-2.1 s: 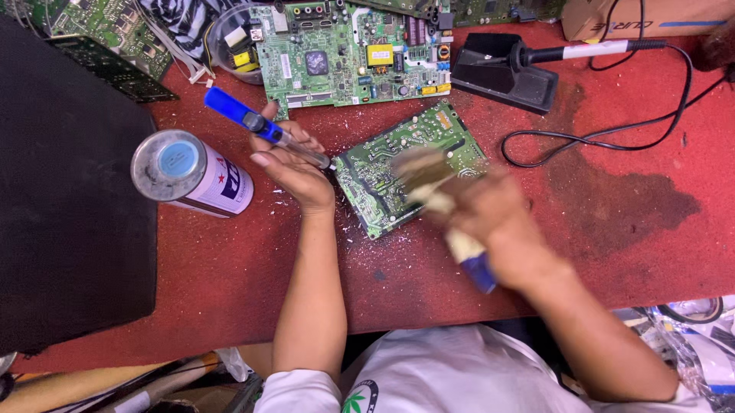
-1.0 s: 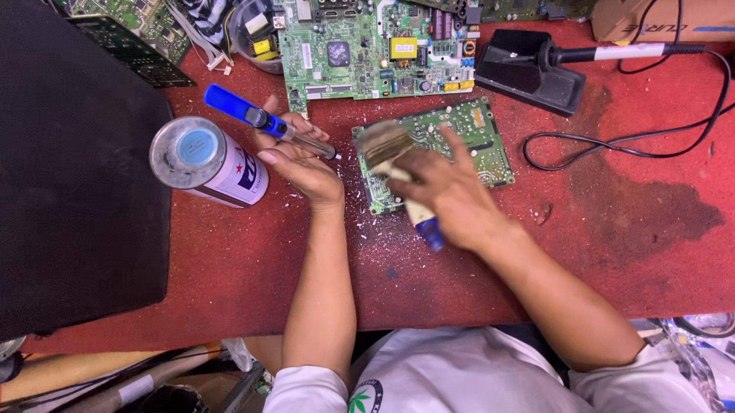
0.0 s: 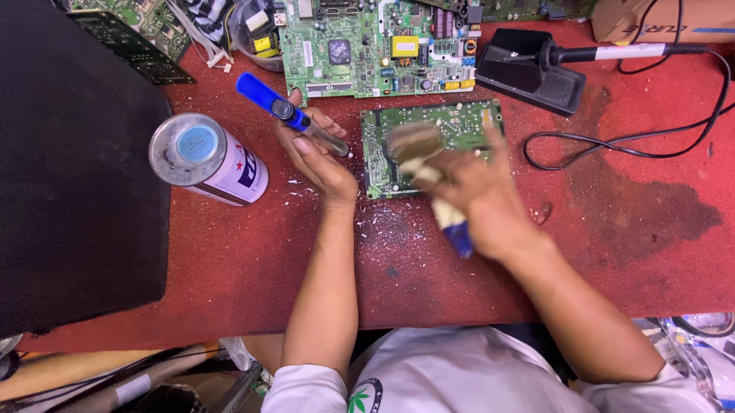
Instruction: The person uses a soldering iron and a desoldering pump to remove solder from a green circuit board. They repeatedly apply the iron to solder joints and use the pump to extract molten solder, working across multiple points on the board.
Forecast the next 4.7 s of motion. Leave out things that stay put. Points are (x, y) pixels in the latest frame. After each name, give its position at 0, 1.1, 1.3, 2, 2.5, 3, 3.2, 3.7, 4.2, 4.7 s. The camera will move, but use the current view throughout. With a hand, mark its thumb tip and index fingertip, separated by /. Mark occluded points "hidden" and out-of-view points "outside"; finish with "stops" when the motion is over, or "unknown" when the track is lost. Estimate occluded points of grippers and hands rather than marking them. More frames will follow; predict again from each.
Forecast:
blue and silver desoldering pump: (295, 118) (323, 109) (324, 108) (313, 99) (288, 91) (311, 86) (310, 84) (339, 104) (355, 123) (313, 106)
paintbrush with blue-tipped cream handle: (433, 186) (503, 198) (453, 200) (473, 144) (366, 78) (344, 61) stops
green circuit board with solder joints: (434, 149) (438, 146) (438, 146) (438, 146) (438, 146) (438, 146) (438, 146) (438, 146) (445, 157) (455, 181)
black and white soldering iron: (599, 53) (599, 53) (599, 53) (599, 53) (599, 53) (599, 53) (599, 53) (678, 58) (553, 124) (590, 124)
left hand: (296, 142)/(297, 96) (342, 125)/(325, 92) (341, 127)/(327, 93) (324, 113)/(323, 92) (303, 109)/(258, 84) (321, 107)/(291, 87) (321, 107)/(289, 87) (354, 119)/(348, 122) (368, 153)/(346, 123) (313, 108)/(318, 96)
right hand: (431, 184)/(411, 177) (500, 201)/(481, 191) (458, 212)/(436, 202) (481, 160)/(459, 145) (352, 90)/(355, 81) (485, 61)/(480, 60) (612, 54)/(608, 84) (722, 40)/(691, 70) (574, 119)/(556, 113) (619, 119)/(594, 102)

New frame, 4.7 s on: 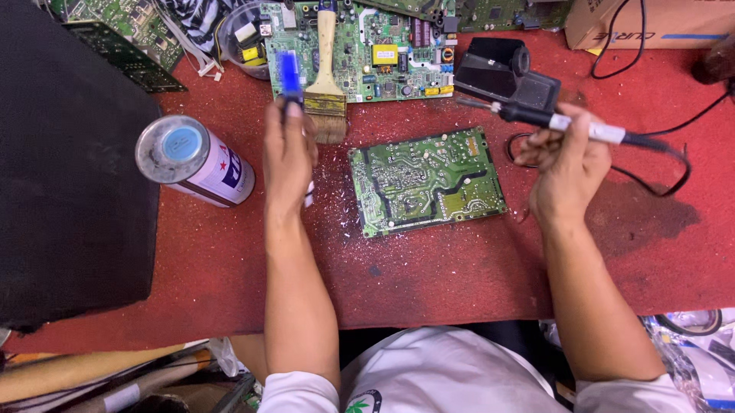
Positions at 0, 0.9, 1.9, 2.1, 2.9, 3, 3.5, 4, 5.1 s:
blue and silver desoldering pump: (294, 109) (331, 114) stops
black and white soldering iron: (556, 122) (511, 119) (503, 118) (503, 118) (504, 119) (504, 119) (499, 115) (498, 109) (497, 116)
left hand: (292, 110)/(299, 100) (331, 113)/(327, 91) (335, 114)/(329, 93) stops
right hand: (585, 118)/(563, 103) (515, 113)/(506, 115) (510, 112)/(501, 115) (510, 112)/(501, 115) (508, 110)/(506, 116) (508, 111)/(505, 116) (502, 105)/(497, 111) (497, 99)/(495, 106) (498, 108)/(492, 113)

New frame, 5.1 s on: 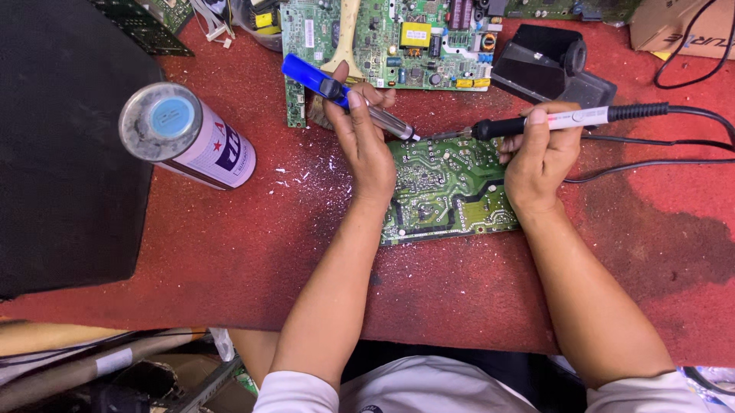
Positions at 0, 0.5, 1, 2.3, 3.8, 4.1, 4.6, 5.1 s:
left hand: (351, 100)/(343, 71) (351, 98)/(338, 69) (344, 97)/(328, 66) (342, 100)/(332, 73) stops

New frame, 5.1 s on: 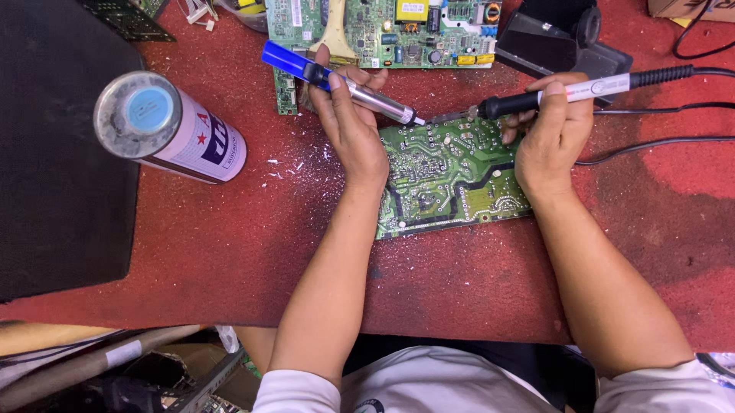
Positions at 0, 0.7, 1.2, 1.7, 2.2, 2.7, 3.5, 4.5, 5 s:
blue and silver desoldering pump: (340, 84) (340, 83) (341, 82) (342, 81) (342, 81) (346, 79) (442, 40) (319, 85) (339, 77)
black and white soldering iron: (552, 96) (552, 96) (553, 96) (552, 97) (553, 98) (553, 99) (584, 90) (550, 95) (549, 96)
left hand: (332, 83)/(319, 53) (332, 83)/(320, 54) (336, 81)/(321, 51) (336, 83)/(323, 51) (339, 83)/(325, 49) (349, 79)/(330, 45) (458, 59)/(462, 42) (285, 74)/(319, 61) (307, 78)/(340, 50)
right hand: (559, 85)/(540, 89) (558, 84)/(539, 90) (559, 83)/(538, 89) (559, 84)/(536, 91) (559, 86)/(536, 92) (558, 86)/(538, 94) (599, 80)/(576, 89) (557, 86)/(540, 89) (557, 86)/(540, 89)

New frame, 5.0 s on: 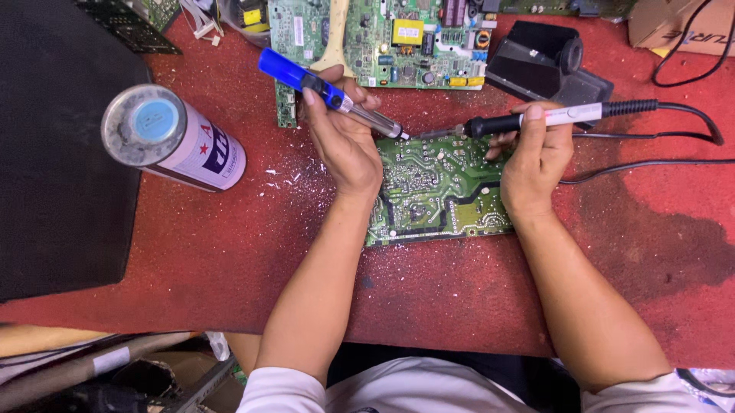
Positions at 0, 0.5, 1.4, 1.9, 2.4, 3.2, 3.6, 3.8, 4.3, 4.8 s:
blue and silver desoldering pump: (335, 98) (345, 95) (346, 95) (345, 95) (347, 96) (349, 96) stops
left hand: (305, 97)/(337, 73) (326, 97)/(350, 71) (326, 97)/(348, 70) (325, 96)/(346, 70) (327, 97)/(349, 72) (331, 97)/(352, 70) (331, 97)/(352, 70) (330, 97)/(351, 71) (330, 100)/(356, 71) (343, 97)/(360, 72)

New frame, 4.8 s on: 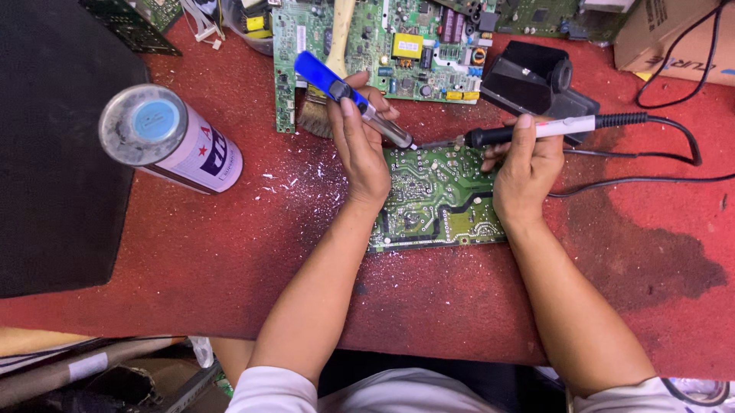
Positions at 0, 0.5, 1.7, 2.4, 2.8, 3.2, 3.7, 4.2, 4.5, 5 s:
blue and silver desoldering pump: (357, 102) (348, 105) (348, 106) (346, 105) (345, 105) (314, 108) (331, 101) (351, 106) stops
left hand: (346, 104)/(363, 80) (331, 101)/(343, 77) (334, 103)/(344, 77) (331, 104)/(341, 78) (330, 103)/(339, 78) (298, 102)/(306, 78) (336, 95)/(324, 73) (361, 101)/(350, 89) (364, 103)/(350, 89) (355, 102)/(324, 72)
right hand: (528, 119)/(517, 126) (528, 113)/(519, 133) (522, 119)/(522, 130) (518, 121)/(519, 131) (515, 121)/(509, 131) (518, 122)/(514, 128) (532, 121)/(521, 132) (530, 120)/(519, 130) (520, 121)/(513, 130) (517, 130)/(505, 137)

